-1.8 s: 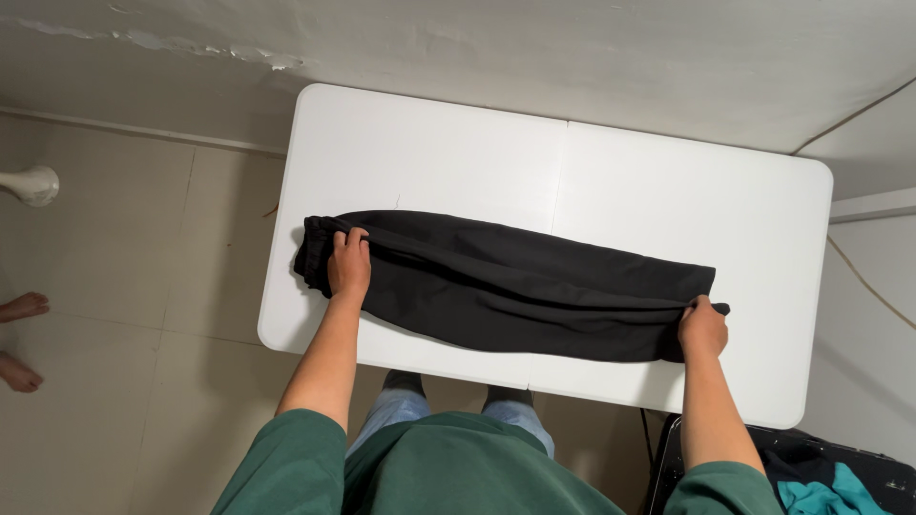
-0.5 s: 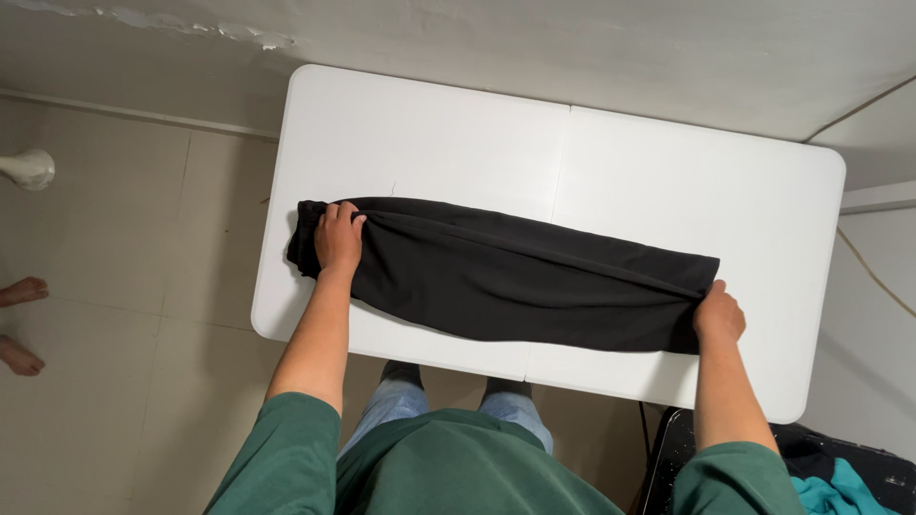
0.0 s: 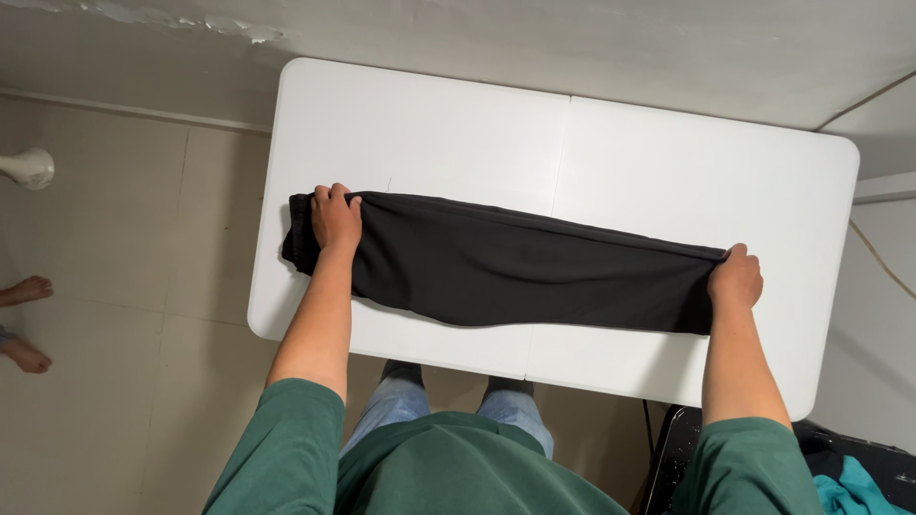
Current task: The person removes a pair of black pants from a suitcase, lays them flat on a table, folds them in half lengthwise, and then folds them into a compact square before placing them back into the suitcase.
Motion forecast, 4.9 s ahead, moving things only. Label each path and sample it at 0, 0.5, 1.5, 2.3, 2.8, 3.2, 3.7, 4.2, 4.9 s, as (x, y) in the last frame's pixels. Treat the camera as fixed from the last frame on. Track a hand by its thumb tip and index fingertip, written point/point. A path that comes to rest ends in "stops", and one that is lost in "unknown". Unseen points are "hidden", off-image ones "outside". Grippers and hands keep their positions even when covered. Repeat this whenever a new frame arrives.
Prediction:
left hand: (356, 198)/(344, 197) (346, 202)/(341, 190) (355, 219)/(331, 191) (340, 216)/(313, 206) (319, 239)/(310, 245) (319, 247)/(308, 252) (311, 250)/(306, 256) (320, 268)/(317, 265) (310, 250)/(305, 250)
right hand: (730, 264)/(730, 259) (715, 272)/(729, 245) (642, 270)/(675, 248) (604, 287)/(649, 261) (594, 294)/(636, 267) (590, 296)/(633, 267) (577, 307)/(619, 279) (573, 307)/(617, 277) (563, 311)/(606, 281)

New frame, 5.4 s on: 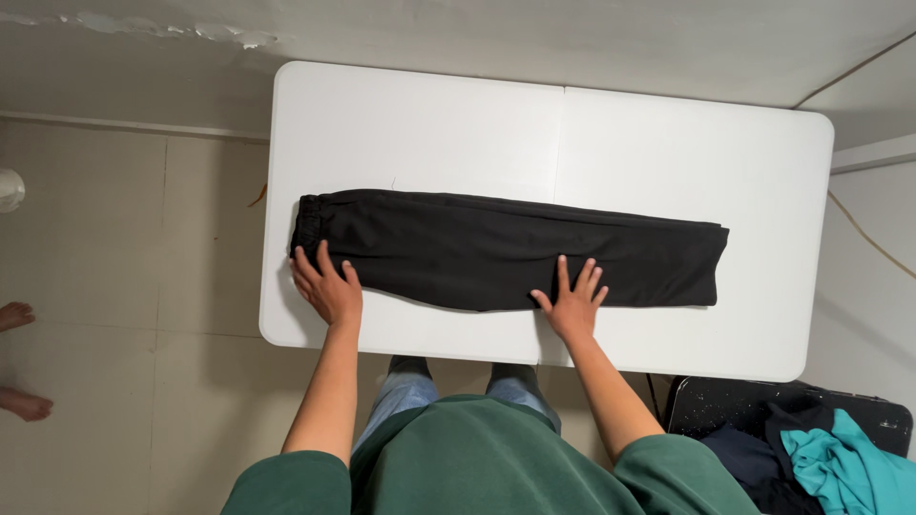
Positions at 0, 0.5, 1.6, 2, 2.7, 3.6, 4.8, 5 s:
black pants: (507, 255) (507, 255) (507, 242) (496, 260) (495, 230) (456, 232) stops
left hand: (346, 261)/(320, 242) (357, 251)/(320, 223) (365, 250)/(327, 220) (430, 270)/(415, 223) (432, 251)/(417, 198) (429, 255)/(418, 200) (438, 264)/(427, 206) (439, 264)/(427, 206)
right hand: (534, 292)/(567, 258) (609, 283)/(637, 258) (696, 263)/(706, 262) (690, 260)/(697, 258) (696, 237)/(706, 234) (571, 251)/(576, 241) (521, 250)/(536, 219) (523, 251)/(542, 222)

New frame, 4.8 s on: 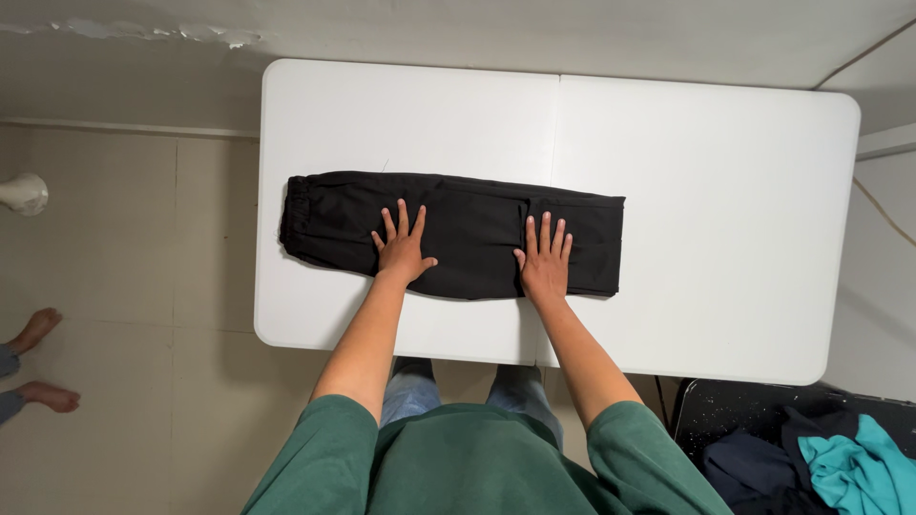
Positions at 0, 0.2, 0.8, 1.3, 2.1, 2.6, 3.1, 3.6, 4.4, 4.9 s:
black pants: (455, 236) (454, 237) (447, 240) (423, 245) (424, 251) (423, 254) (438, 254) (451, 249) (478, 247) (497, 249)
left hand: (434, 265)/(422, 207) (435, 265)/(422, 207) (445, 239)/(431, 212) (482, 203)/(480, 196) (491, 200)/(477, 207) (489, 219)/(485, 217) (443, 237)/(437, 220) (318, 242)/(277, 236) (380, 229)/(353, 215) (451, 257)/(440, 243)
right hand: (516, 250)/(531, 218) (519, 250)/(536, 221) (504, 260)/(524, 240) (503, 287)/(504, 276) (503, 310)/(498, 294) (496, 305)/(494, 300) (505, 278)/(506, 247) (515, 272)/(511, 236) (529, 271)/(528, 235) (524, 271)/(523, 235)

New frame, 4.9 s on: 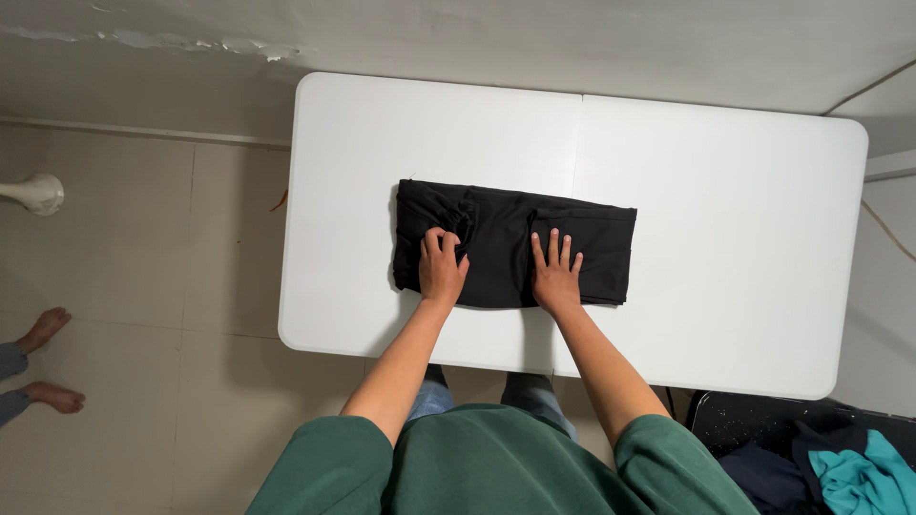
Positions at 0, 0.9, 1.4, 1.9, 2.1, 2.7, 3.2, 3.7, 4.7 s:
black pants: (512, 248) (510, 252) (515, 256) (514, 256) (509, 258) (513, 254) (507, 254) (514, 256) (485, 237)
left hand: (465, 257)/(455, 243) (481, 266)/(470, 246) (482, 266)/(470, 225) (502, 281)/(481, 235) (490, 282)/(481, 235) (520, 274)/(518, 243) (531, 289)/(520, 243) (500, 264)/(479, 235) (497, 240)/(493, 225)
right hand: (538, 271)/(537, 234) (532, 275)/(530, 238) (536, 277)/(533, 241) (531, 278)/(528, 241) (529, 279)/(525, 243) (607, 266)/(633, 248) (601, 266)/(607, 258) (606, 259)/(605, 244) (525, 227)/(543, 196)

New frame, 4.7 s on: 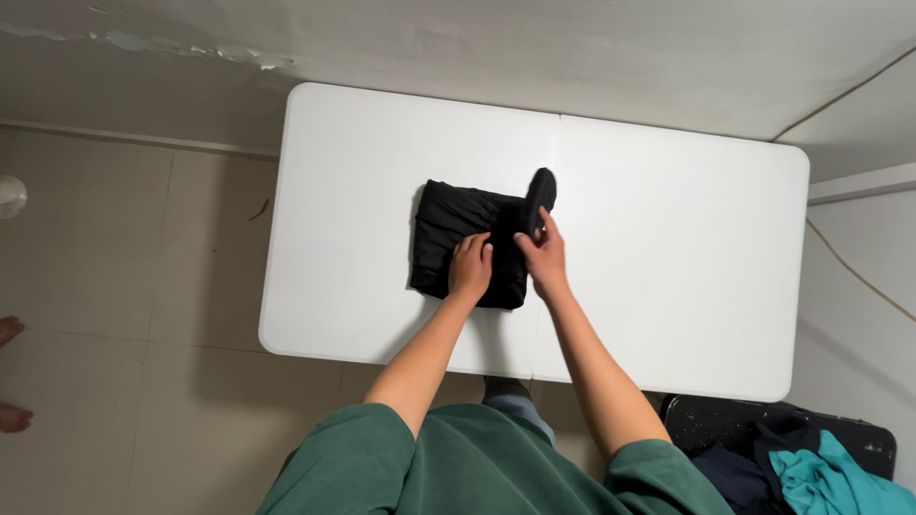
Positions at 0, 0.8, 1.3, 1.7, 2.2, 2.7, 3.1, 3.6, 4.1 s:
black pants: (479, 243) (492, 243) (486, 243) (490, 248) (480, 244) (506, 239) (503, 243) (505, 250) (503, 256)
left hand: (490, 247)/(487, 232) (456, 231)/(458, 234) (442, 237)/(429, 239) (457, 248)/(428, 241) (452, 255)/(431, 251) (487, 289)/(481, 290) (461, 293)/(479, 266) (466, 284)/(474, 271) (466, 287)/(467, 272)
right hand: (520, 236)/(539, 207) (455, 260)/(462, 221) (473, 282)/(475, 244) (499, 268)/(509, 235) (513, 252)/(538, 221) (495, 303)/(495, 281) (512, 294)/(509, 284) (509, 310)/(504, 285) (517, 292)/(523, 282)

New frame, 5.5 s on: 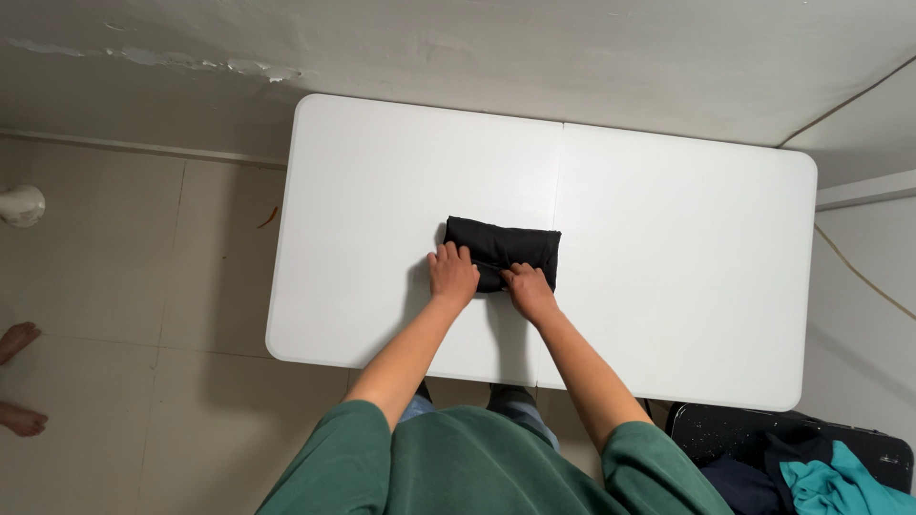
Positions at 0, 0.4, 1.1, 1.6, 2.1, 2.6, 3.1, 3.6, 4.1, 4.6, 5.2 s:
black pants: (499, 256) (490, 263) (486, 282) (487, 285) (486, 293) (490, 279) (500, 271) (514, 201) (581, 124) (714, 166) (827, 279)
left hand: (469, 268)/(465, 257) (464, 290)/(476, 269) (474, 289)/(475, 279) (478, 283)/(473, 268) (470, 313)/(472, 265) (461, 295)/(478, 257) (484, 287)/(489, 247) (496, 221)/(501, 182) (558, 138)/(576, 94) (683, 171)/(728, 134) (797, 268)/(854, 251)
right hand: (509, 284)/(502, 272) (498, 287)/(498, 275) (488, 314)/(500, 276) (484, 302)/(499, 269) (489, 315)/(502, 285) (499, 305)/(507, 269) (507, 289)/(510, 258) (527, 221)/(527, 189) (591, 154)/(599, 113) (708, 207)/(742, 167) (801, 306)/(855, 292)

